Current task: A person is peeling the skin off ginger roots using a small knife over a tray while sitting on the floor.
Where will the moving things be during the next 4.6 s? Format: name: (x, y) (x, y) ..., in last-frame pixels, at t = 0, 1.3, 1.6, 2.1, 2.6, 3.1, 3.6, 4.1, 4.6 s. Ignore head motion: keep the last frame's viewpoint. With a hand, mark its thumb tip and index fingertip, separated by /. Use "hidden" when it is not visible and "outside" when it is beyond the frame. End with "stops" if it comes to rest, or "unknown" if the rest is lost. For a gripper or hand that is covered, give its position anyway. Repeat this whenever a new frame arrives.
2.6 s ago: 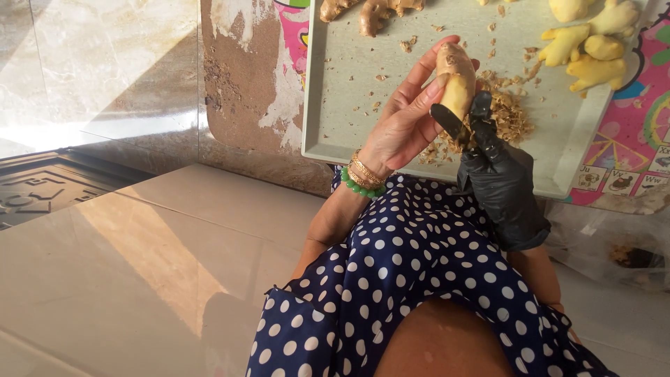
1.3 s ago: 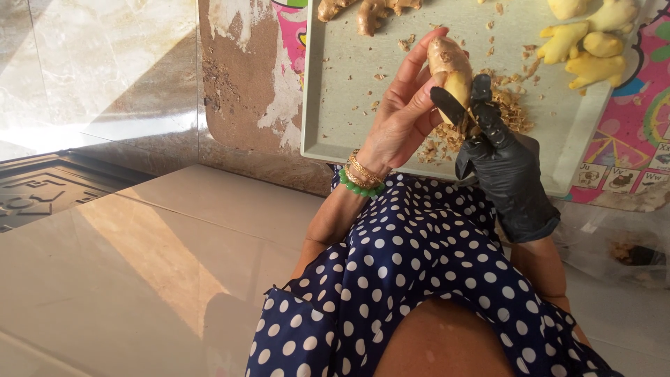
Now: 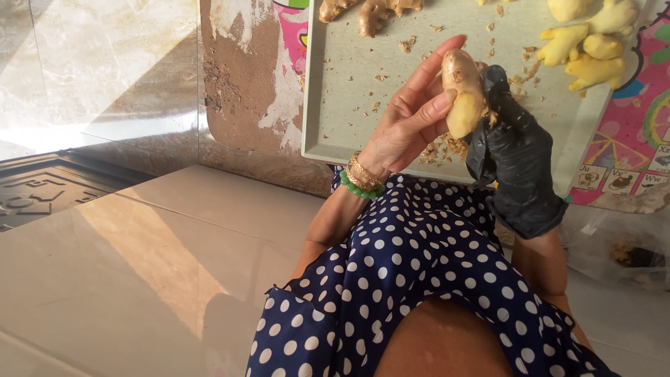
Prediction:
partly peeled ginger root: (463, 93) (461, 83) (452, 92) (457, 88) (458, 82) (457, 73) (456, 80) stops
small knife with yellow handle: (489, 108) (468, 114) (466, 105) (490, 102) (463, 118) (461, 102) (462, 127) (471, 111) (461, 121)
left hand: (453, 103)/(455, 41) (451, 104)/(454, 40) (453, 108)/(454, 41) (446, 95)/(457, 42) (445, 99)/(453, 36) (451, 98)/(451, 34) (440, 81)/(453, 37) stops
right hand: (486, 124)/(490, 89) (473, 142)/(478, 99) (473, 133)/(470, 109) (488, 133)/(500, 77) (475, 142)/(477, 108) (468, 124)/(475, 102) (479, 149)/(476, 107) (475, 136)/(470, 110) (484, 141)/(479, 110)

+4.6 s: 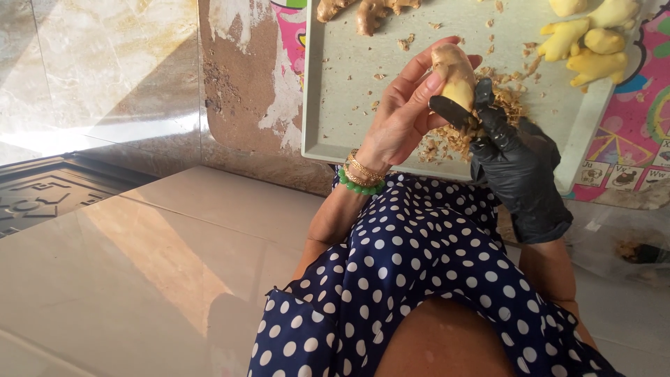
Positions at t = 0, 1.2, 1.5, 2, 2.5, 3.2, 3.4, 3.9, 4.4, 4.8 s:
small knife with yellow handle: (461, 119) (456, 120) (456, 112) (459, 118) (458, 118) (496, 100) (461, 122) (452, 120) (470, 107) (459, 115)
left hand: (437, 81)/(452, 42) (437, 84)/(452, 40) (441, 93)/(452, 41) (441, 88)/(458, 44) (442, 94)/(458, 49) (438, 89)/(457, 46) (427, 81)/(448, 40) stops
right hand: (484, 139)/(478, 108) (480, 140)/(474, 107) (469, 129)/(473, 108) (479, 140)/(479, 106) (477, 140)/(471, 109) (500, 126)/(493, 75) (479, 141)/(474, 113) (467, 135)/(467, 106) (471, 129)/(473, 90) (475, 137)/(474, 100)

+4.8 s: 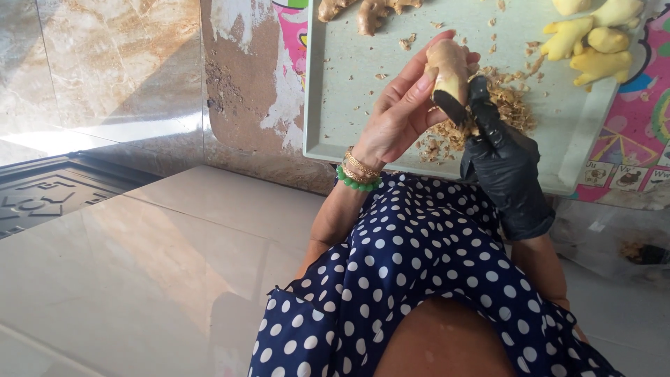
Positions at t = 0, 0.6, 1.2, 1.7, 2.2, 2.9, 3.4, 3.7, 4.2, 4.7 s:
partly peeled ginger root: (448, 76) (445, 78) (459, 92) (452, 84) (447, 86) (395, 65) (403, 68) (413, 78) (439, 88) (442, 91)
small knife with yellow handle: (459, 115) (453, 117) (483, 108) (459, 117) (530, 97) (529, 83) (502, 75) (479, 88) (445, 137) (444, 132)
left hand: (430, 80)/(446, 34) (432, 90)/(441, 35) (449, 103)/(455, 47) (441, 108)/(448, 44) (432, 90)/(446, 43) (388, 72)/(391, 31) (396, 77)/(393, 38) (400, 78)/(409, 42) (417, 75)/(442, 45) (424, 78)/(450, 50)
right hand: (475, 137)/(474, 100) (470, 139)/(469, 110) (490, 129)/(483, 107) (479, 137)/(474, 110) (523, 116)/(514, 67) (528, 96)/(503, 69) (492, 108)/(489, 64) (470, 109)/(466, 94) (453, 149)/(469, 117) (451, 149)/(471, 122)

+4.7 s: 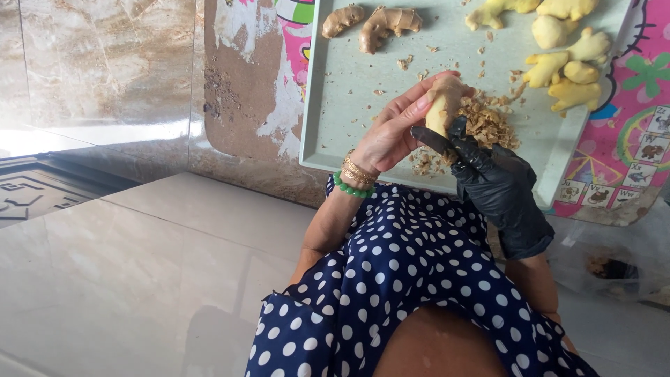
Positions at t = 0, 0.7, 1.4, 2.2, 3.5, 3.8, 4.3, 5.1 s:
small knife with yellow handle: (441, 146) (440, 141) (446, 151) (461, 125) (461, 114) (482, 115) (453, 132) (467, 134)
left hand: (427, 94)/(451, 70) (426, 100)/(445, 83) (438, 107)/(462, 82) (436, 109)/(452, 75) (443, 115)/(448, 69) (441, 110)/(451, 70) (440, 117)/(448, 72) (421, 106)/(441, 69)
right hand: (447, 162)/(465, 137) (446, 159)/(455, 139) (463, 167)/(463, 137) (466, 145)/(459, 128) (469, 140)/(466, 119) (482, 133)/(487, 93) (470, 154)/(470, 127) (478, 162)/(470, 131)

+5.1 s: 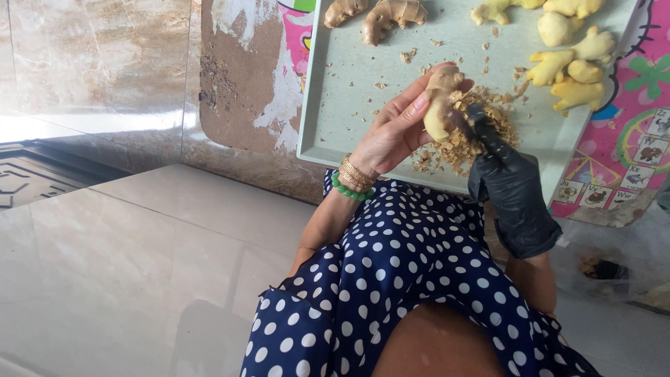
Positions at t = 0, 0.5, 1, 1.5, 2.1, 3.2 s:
partly peeled ginger root: (441, 102) (448, 102) (450, 101) (455, 110) (455, 99) (452, 98)
small knife with yellow handle: (469, 133) (447, 147) (444, 141) (443, 146) (449, 137) (447, 135)
left hand: (425, 103)/(447, 66) (433, 101)/(454, 69) (433, 105)/(450, 77) (437, 110)/(458, 89) (441, 104)/(457, 68) (438, 105)/(448, 64)
right hand: (479, 161)/(472, 131) (467, 170)/(466, 136) (459, 158)/(457, 127) (460, 153)/(457, 133) (468, 149)/(468, 123) (468, 153)/(466, 124)

